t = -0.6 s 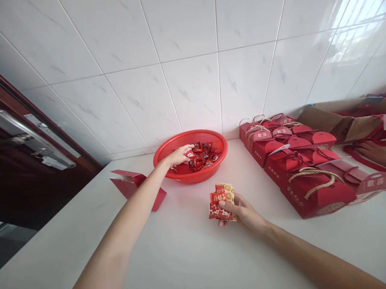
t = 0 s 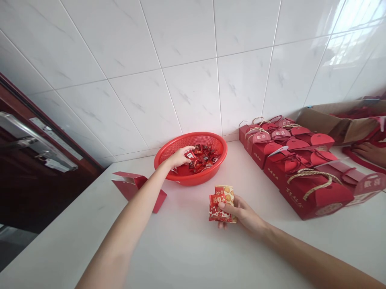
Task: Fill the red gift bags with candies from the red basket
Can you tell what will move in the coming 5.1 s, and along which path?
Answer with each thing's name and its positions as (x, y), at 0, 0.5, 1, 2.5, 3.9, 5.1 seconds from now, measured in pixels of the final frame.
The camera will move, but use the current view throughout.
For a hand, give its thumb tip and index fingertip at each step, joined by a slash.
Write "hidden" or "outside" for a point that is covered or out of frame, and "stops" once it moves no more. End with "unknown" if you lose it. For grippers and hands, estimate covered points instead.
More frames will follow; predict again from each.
red gift bag with window: (138, 191) (138, 191) (138, 191) (153, 204) (190, 220) (191, 221)
bunch of red and yellow snack packets: (222, 205) (222, 205) (223, 207) (221, 199) (195, 169) (193, 173)
red candy with white label: (190, 155) (188, 154) (214, 190) (213, 190) (179, 193) hidden
left hand: (190, 163)/(196, 149) (193, 159)/(195, 149) (217, 194)/(219, 176) (151, 186)/(154, 171) (192, 197)/(200, 181) (183, 194)/(194, 179)
right hand: (218, 203)/(216, 208) (217, 204)/(215, 208) (218, 206)/(215, 206) (212, 199)/(214, 196) (192, 180)/(198, 178) (189, 187)/(193, 183)

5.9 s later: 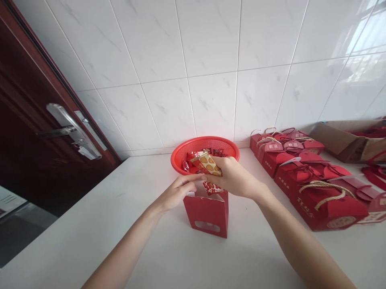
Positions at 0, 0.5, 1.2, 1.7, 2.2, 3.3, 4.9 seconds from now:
red gift bag with window: (207, 213) (209, 205) (211, 204) (210, 209) (209, 211) (208, 209) (207, 217)
bunch of red and yellow snack packets: (208, 168) (209, 158) (204, 172) (209, 160) (215, 179) (203, 175) hidden
left hand: (195, 188)/(207, 177) (196, 180)/(204, 172) (198, 180)/(208, 175) (200, 179)/(208, 180) (197, 178)/(198, 193) (193, 188)/(205, 182) (194, 187)/(205, 184)
right hand: (207, 175)/(215, 176) (210, 171)/(214, 169) (208, 176)/(217, 181) (204, 167)/(207, 160) (215, 176)/(211, 169) (212, 175)/(209, 172) unknown

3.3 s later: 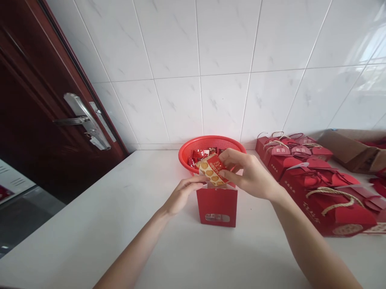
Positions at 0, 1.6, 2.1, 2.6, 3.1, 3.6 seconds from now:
red gift bag with window: (217, 205) (215, 212) (214, 212) (216, 210) (216, 204) (221, 203)
left hand: (203, 183)/(215, 179) (203, 183)/(214, 181) (204, 184)/(214, 183) (203, 182)/(214, 180) (209, 188)/(213, 177) (215, 180)/(206, 157)

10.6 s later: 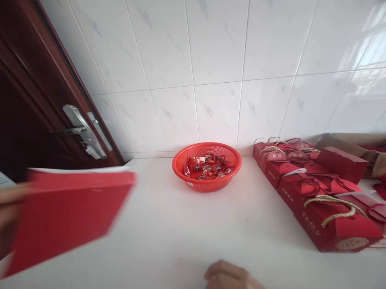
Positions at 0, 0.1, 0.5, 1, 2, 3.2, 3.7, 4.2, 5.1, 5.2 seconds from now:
red gift bag with window: hidden (170, 217) (208, 201) (201, 220) (198, 253) (198, 253) (198, 253) (201, 255) (209, 220) (208, 215)

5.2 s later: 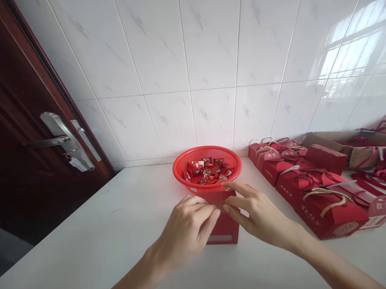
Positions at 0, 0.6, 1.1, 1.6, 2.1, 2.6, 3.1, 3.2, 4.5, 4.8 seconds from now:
red gift bag with window: (221, 220) (217, 219) (213, 226) (213, 219) (212, 208) stops
left hand: (215, 210)/(217, 223) (204, 204)/(213, 198) (194, 201)/(203, 195) (202, 202)/(209, 200) (202, 181)/(204, 178) (205, 173)/(208, 170) (209, 155)/(209, 158) (210, 153)/(209, 156) (202, 176)/(203, 175) (218, 180)/(215, 176)
right hand: (227, 205)/(226, 215) (224, 202)/(225, 199) (233, 209)/(218, 200) (225, 161)/(223, 167) (217, 157)/(217, 159) (222, 156)/(222, 152) (220, 156)/(222, 153) (219, 157)/(221, 154) (219, 160)/(218, 158) (221, 158)/(222, 157)

